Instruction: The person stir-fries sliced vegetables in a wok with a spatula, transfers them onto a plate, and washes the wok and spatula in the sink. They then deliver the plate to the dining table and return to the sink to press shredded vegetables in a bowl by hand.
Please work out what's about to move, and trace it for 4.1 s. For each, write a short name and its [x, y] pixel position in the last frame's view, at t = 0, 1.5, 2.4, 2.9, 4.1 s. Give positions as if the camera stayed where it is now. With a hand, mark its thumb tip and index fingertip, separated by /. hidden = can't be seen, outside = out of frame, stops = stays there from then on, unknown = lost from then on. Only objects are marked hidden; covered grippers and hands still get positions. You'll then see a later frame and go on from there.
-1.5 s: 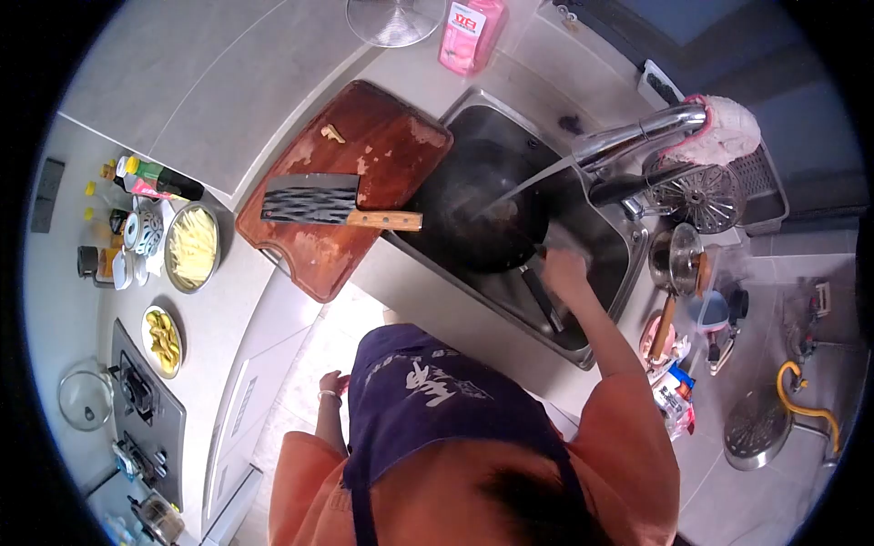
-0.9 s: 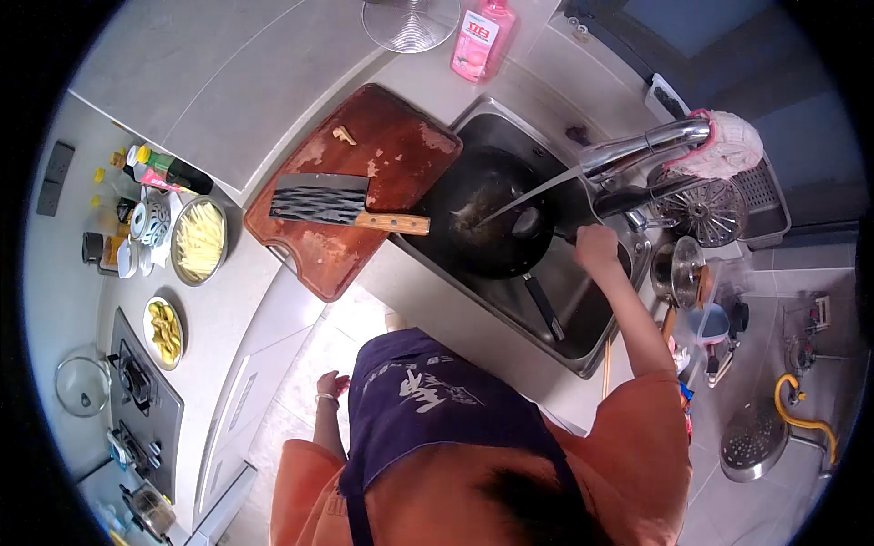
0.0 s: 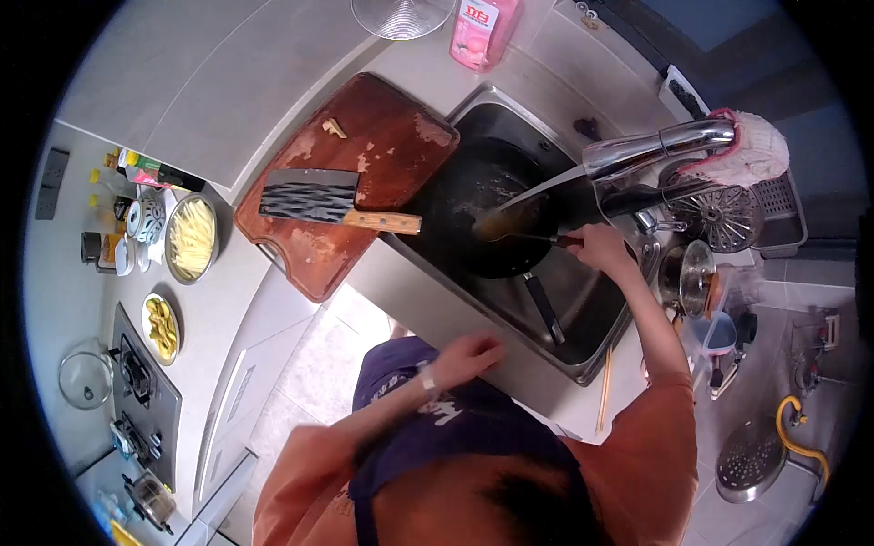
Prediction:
black wok: [489, 209] [510, 233] [503, 195] [503, 179] [506, 186]
metal spatula with wooden handle: [535, 238] [588, 225] [603, 250] stops
left hand: [503, 351]/[497, 357] [535, 306]/[515, 315] [470, 341]/[463, 333] [471, 335]/[464, 325] [475, 334]/[464, 326]
right hand: [573, 249]/[574, 239] [623, 251]/[625, 241] [636, 293]/[636, 267] [641, 277]/[636, 254] [639, 285]/[635, 258]

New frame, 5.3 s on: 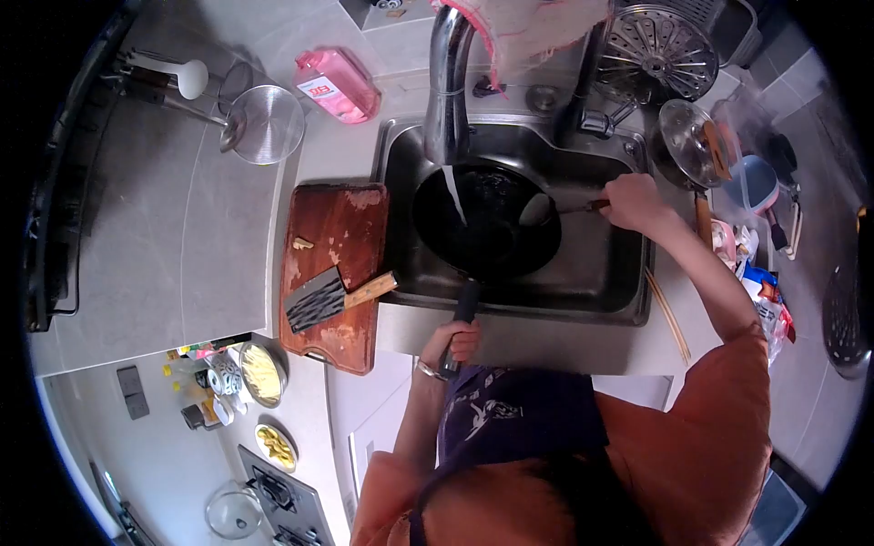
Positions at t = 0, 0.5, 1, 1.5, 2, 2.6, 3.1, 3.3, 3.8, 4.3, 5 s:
black wok: [486, 218] [466, 219] stops
metal spatula with wooden handle: [574, 209] [536, 192] [496, 217] [484, 220] [480, 212] [487, 213] [508, 221] [505, 227] [499, 234] [486, 224] [488, 230]
left hand: [468, 325]/[470, 324] [414, 324]/[395, 319] [417, 311]/[394, 316] [418, 311]/[391, 315] [414, 310]/[393, 317] [414, 311]/[392, 315] [415, 310]/[394, 313] stops
right hand: [612, 210]/[618, 205] [581, 194]/[580, 191] [537, 221]/[539, 215] [526, 222]/[531, 217] [521, 214]/[525, 209] [521, 209]/[529, 205] [551, 223]/[554, 218] [548, 232]/[553, 229] [544, 238]/[543, 231] [530, 223]/[526, 214] [531, 219]/[527, 216]

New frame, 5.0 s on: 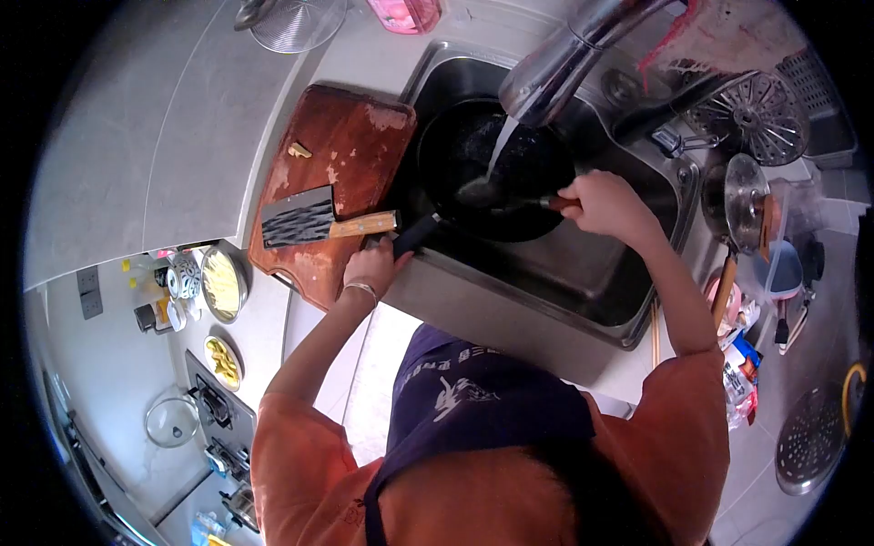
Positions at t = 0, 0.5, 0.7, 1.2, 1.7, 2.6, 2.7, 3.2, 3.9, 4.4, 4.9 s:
metal spatula with wooden handle: [522, 203] [585, 156] [545, 134] [544, 208] [517, 193] [576, 157] [564, 151] [539, 157] [516, 158] [561, 202] [551, 200]
right hand: [574, 210]/[569, 204] [625, 167]/[617, 156] [593, 154]/[587, 145] [597, 196]/[589, 188] [574, 192]/[565, 185] [619, 179]/[617, 172] [607, 174]/[606, 162] [610, 176]/[601, 156] [591, 177]/[574, 159] [604, 223]/[607, 219] [598, 218]/[595, 213]

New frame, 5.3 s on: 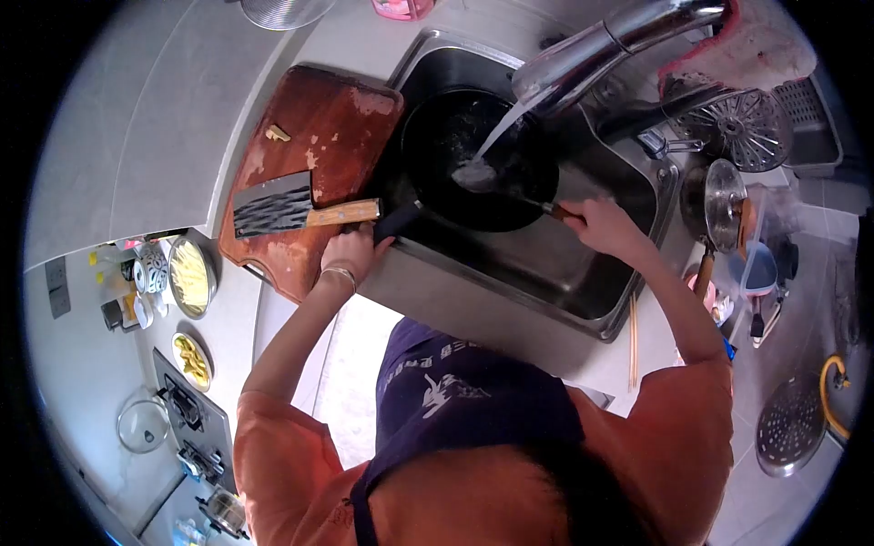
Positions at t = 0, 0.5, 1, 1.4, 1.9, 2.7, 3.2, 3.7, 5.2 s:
black wok: [481, 160] [481, 161] [485, 160] [489, 162] [492, 159] [495, 167] [477, 165] [527, 171] [488, 145]
metal spatula with wooden handle: [522, 197] [538, 181] [568, 194] [548, 206] [591, 176] [628, 177] [618, 194] [619, 162] [583, 230]
left hand: [391, 239]/[363, 229] [392, 241]/[361, 232] [396, 251]/[385, 263] [401, 266]/[395, 272] [413, 281]/[403, 270] [399, 332]/[391, 325] [387, 382]/[381, 368] [428, 369]/[424, 358] [318, 428]/[299, 403]
right hand: [571, 225]/[564, 213] [587, 206]/[578, 188] [615, 198]/[610, 189] [606, 210]/[600, 212] [637, 225]/[626, 191] [683, 245]/[686, 214] [702, 247]/[705, 233] [691, 205]/[696, 194] [639, 296]/[653, 278]

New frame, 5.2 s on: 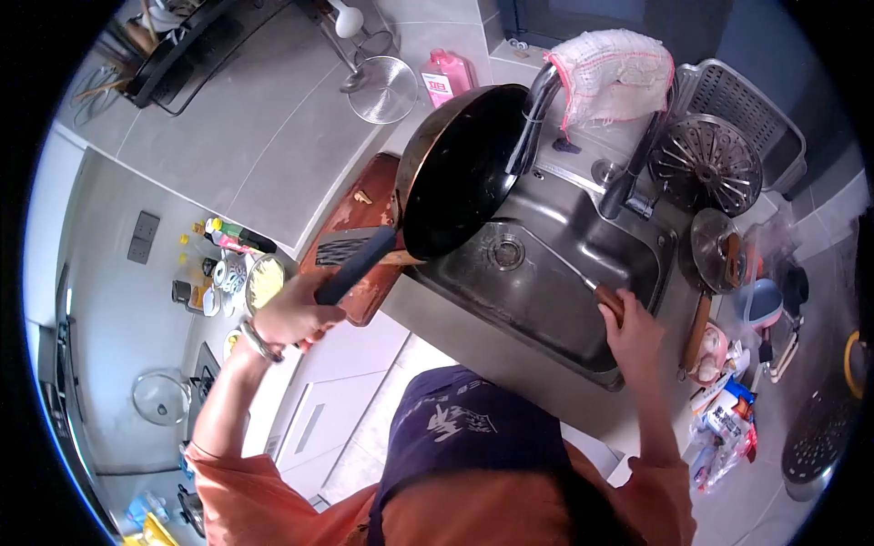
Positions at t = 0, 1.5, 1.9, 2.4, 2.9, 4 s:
black wok: [462, 172] [456, 185] [455, 184] [422, 198] [208, 368] [173, 409]
metal spatula with wooden handle: [557, 255] [509, 244] [505, 243] [506, 240] [330, 308] [183, 402]
left hand: [344, 317]/[340, 301] [340, 312]/[333, 308] [336, 313]/[330, 311] [317, 297]/[309, 298] [238, 493]/[242, 485] [215, 457]/[214, 454]
right hand: [611, 308]/[622, 292] [562, 307]/[549, 274] [557, 303]/[542, 272] [582, 295]/[555, 265] [421, 397]/[430, 361] [196, 408]/[181, 406]

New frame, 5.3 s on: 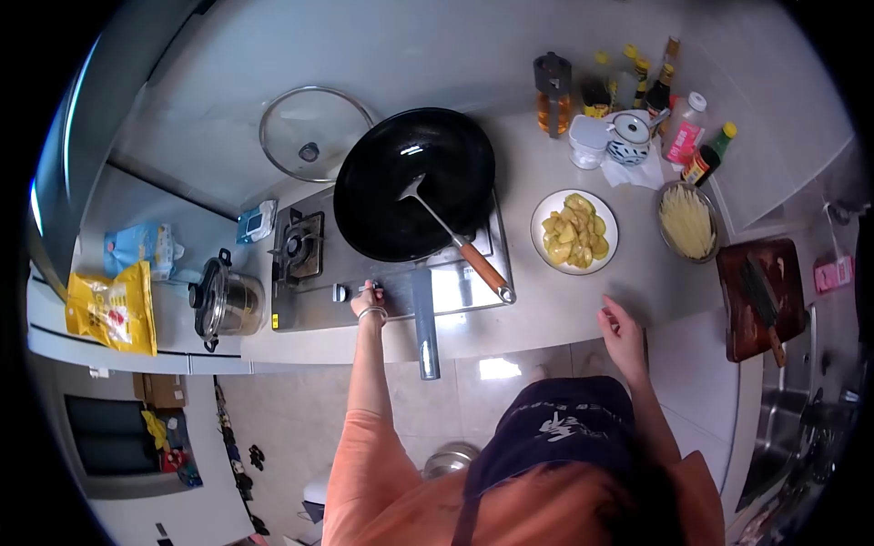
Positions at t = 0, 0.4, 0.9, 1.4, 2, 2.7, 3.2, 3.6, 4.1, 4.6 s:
white plate of cooked vegetable slices: [574, 232] [574, 232] [574, 232] [574, 232] [576, 232] [514, 371] [315, 465] [253, 464] [226, 485] [230, 527]
left hand: [367, 278]/[374, 286] [362, 279]/[367, 285] [361, 277]/[367, 286] [352, 290]/[359, 294] [557, 283]/[550, 279] [494, 412]/[484, 404] [322, 496]/[318, 484] [264, 489]/[263, 482] [231, 498]/[235, 494] [233, 529]/[236, 529]
right hand: [600, 315]/[605, 297] [604, 317]/[609, 301] [614, 289]/[616, 279] [621, 269]/[623, 260] [618, 228]/[615, 223] [554, 359]/[549, 351] [317, 453]/[313, 444] [243, 447]/[244, 445] [212, 471]/[213, 471] [214, 521]/[217, 522]

